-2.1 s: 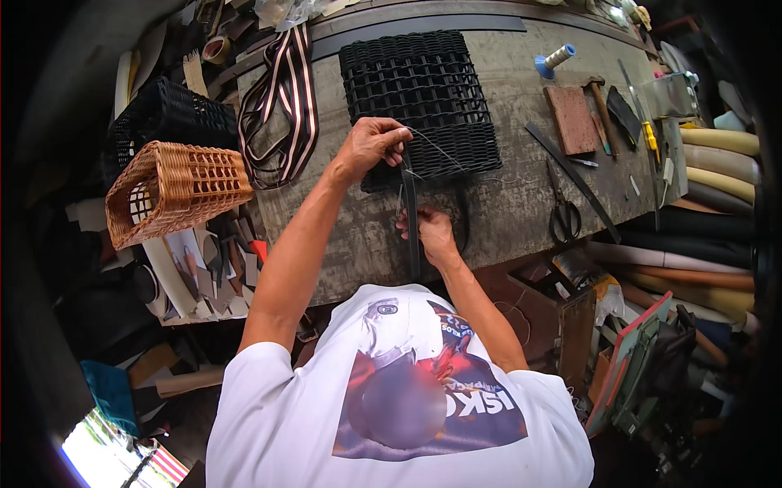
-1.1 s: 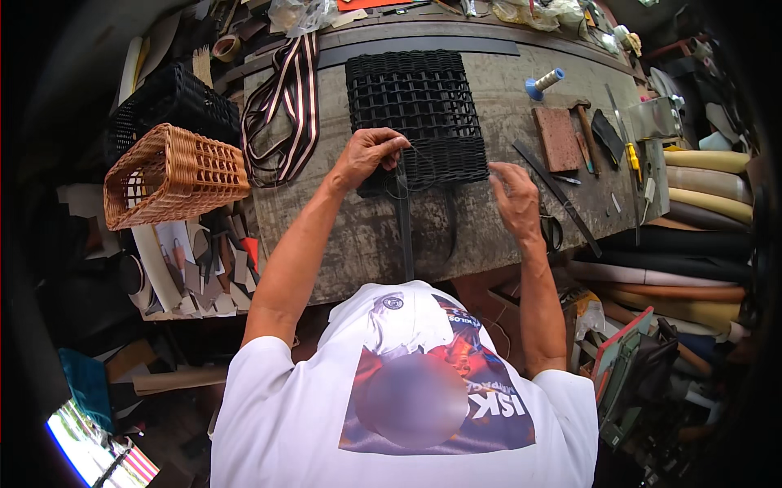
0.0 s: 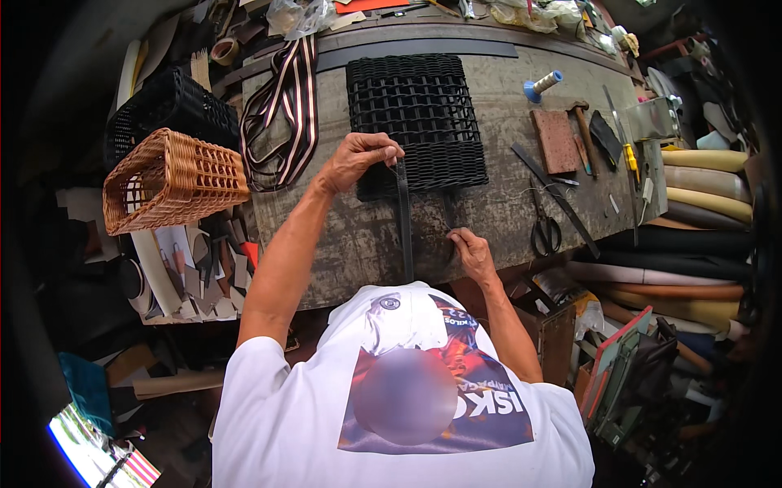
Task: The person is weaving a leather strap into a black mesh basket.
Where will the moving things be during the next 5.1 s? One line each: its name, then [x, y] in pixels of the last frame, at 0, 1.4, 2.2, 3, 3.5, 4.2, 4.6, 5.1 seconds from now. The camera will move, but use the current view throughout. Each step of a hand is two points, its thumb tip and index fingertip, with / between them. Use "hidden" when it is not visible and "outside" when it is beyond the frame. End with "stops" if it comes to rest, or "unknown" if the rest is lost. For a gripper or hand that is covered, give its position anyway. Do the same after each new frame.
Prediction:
needle with white thread: [422, 195] [391, 141] [394, 141] [437, 236] [446, 251] [411, 216] [401, 210] [408, 206]
left hand: [396, 152]/[402, 156] [390, 173]/[397, 177] [389, 174]/[396, 175] [388, 182]/[402, 188] [395, 197]/[403, 195] [389, 213]/[399, 205] [382, 230]/[386, 211] [378, 198]/[393, 163]
right hand: [453, 235]/[449, 235] [399, 166]/[400, 163] [416, 203]/[412, 189] [463, 289]/[462, 276] [488, 287]/[485, 275] [424, 219]/[421, 203] [404, 206]/[394, 203] [406, 208]/[397, 206]

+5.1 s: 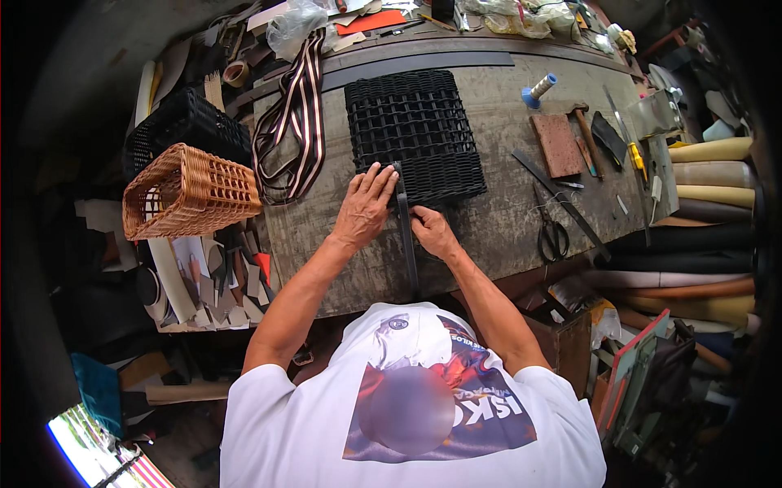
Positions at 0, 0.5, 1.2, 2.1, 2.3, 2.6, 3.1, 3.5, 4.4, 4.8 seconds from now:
black woven basket: [413, 137] [439, 140] [450, 183] [428, 185] stops
black leather strap: [407, 232] [448, 208] [403, 204] [393, 120] [393, 120] [393, 120] [393, 120] [393, 120] [393, 120] hidden
needle with white thread: [412, 216] hidden hidden [398, 154] [408, 182] [482, 214] [508, 198] [554, 201] [508, 207] [412, 136]
left hand: [383, 209]/[394, 173] [414, 157]/[434, 132] [396, 196]/[419, 158] [392, 160]/[395, 144] [396, 158]/[400, 146] [388, 153]/[388, 147] [373, 148]/[372, 143] [361, 148]/[361, 145] [381, 142]/[382, 137] [386, 131]/[386, 124]
right hand: [410, 218]/[402, 217] [448, 180]/[436, 179] [404, 144]/[397, 150] [412, 157]/[404, 167] [432, 216]/[424, 217] [565, 288]/[566, 281] [616, 239]/[612, 237] [678, 255]/[677, 250] [660, 298]/[653, 295] [429, 174]/[435, 168]

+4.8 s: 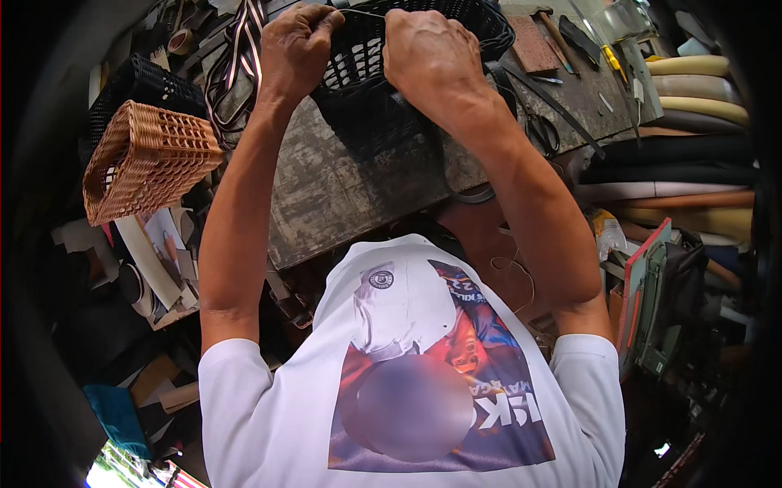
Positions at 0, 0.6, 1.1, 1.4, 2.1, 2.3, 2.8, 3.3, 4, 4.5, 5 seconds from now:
right hand: [388, 42]/[394, 39] [384, 15]/[393, 14] [380, 15]/[391, 13] [380, 11]/[390, 11] [383, 9]/[390, 13] [391, 10]/[395, 14] [385, 8]/[389, 17] [373, 27]/[380, 29] [343, 27]/[354, 31] [353, 37]/[361, 35] [364, 37]/[379, 36]

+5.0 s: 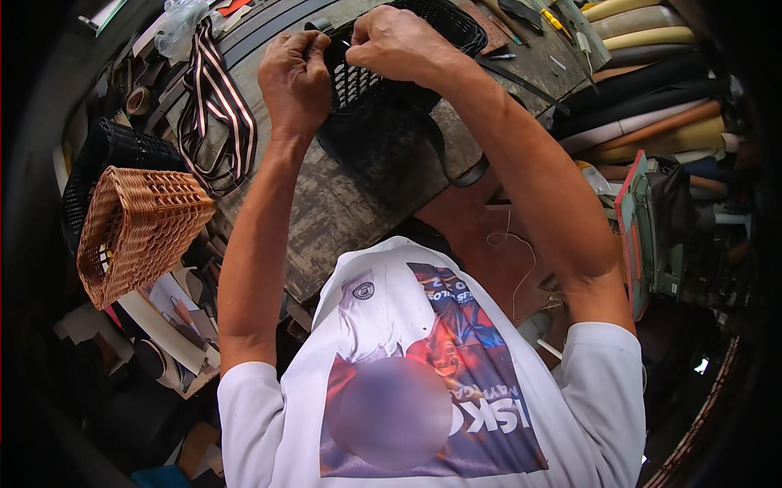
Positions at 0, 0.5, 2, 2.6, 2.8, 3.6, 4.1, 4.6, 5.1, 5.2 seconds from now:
black woven basket: [391, 95] [391, 95] [391, 95] [391, 95] [391, 95] [391, 95] [391, 95] [407, 55] stops
needle with white thread: [342, 43] [341, 34] outside [440, 81] [423, 65] [346, 58] [347, 69] stops
left hand: [321, 38]/[321, 37] [329, 42]/[332, 39] [330, 49]/[331, 43] [332, 56]/[333, 47] [338, 64]/[340, 55] [353, 92]/[361, 79] [330, 64]/[333, 38] [324, 61]/[317, 48] stops

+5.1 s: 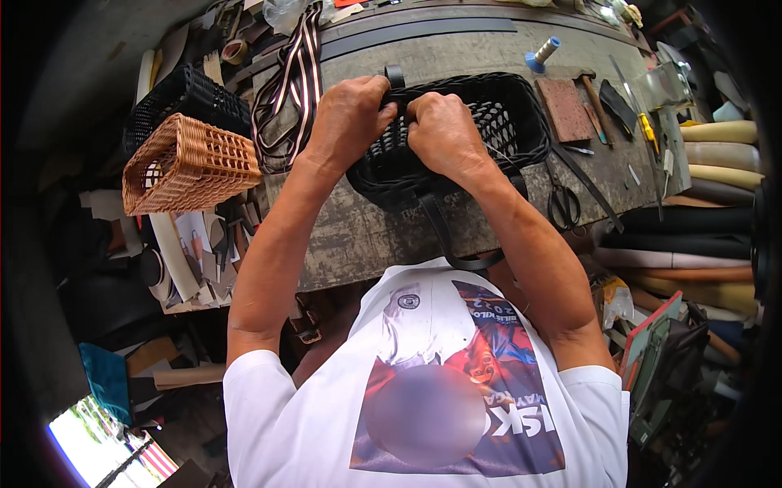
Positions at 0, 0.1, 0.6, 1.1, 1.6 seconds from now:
needle with white thread: [404, 118] [406, 117] [403, 98] [400, 70] [373, 27]
right hand: [415, 122]/[412, 117] [415, 122]/[412, 117] [431, 111]/[435, 105] [406, 67]/[384, 74] outside

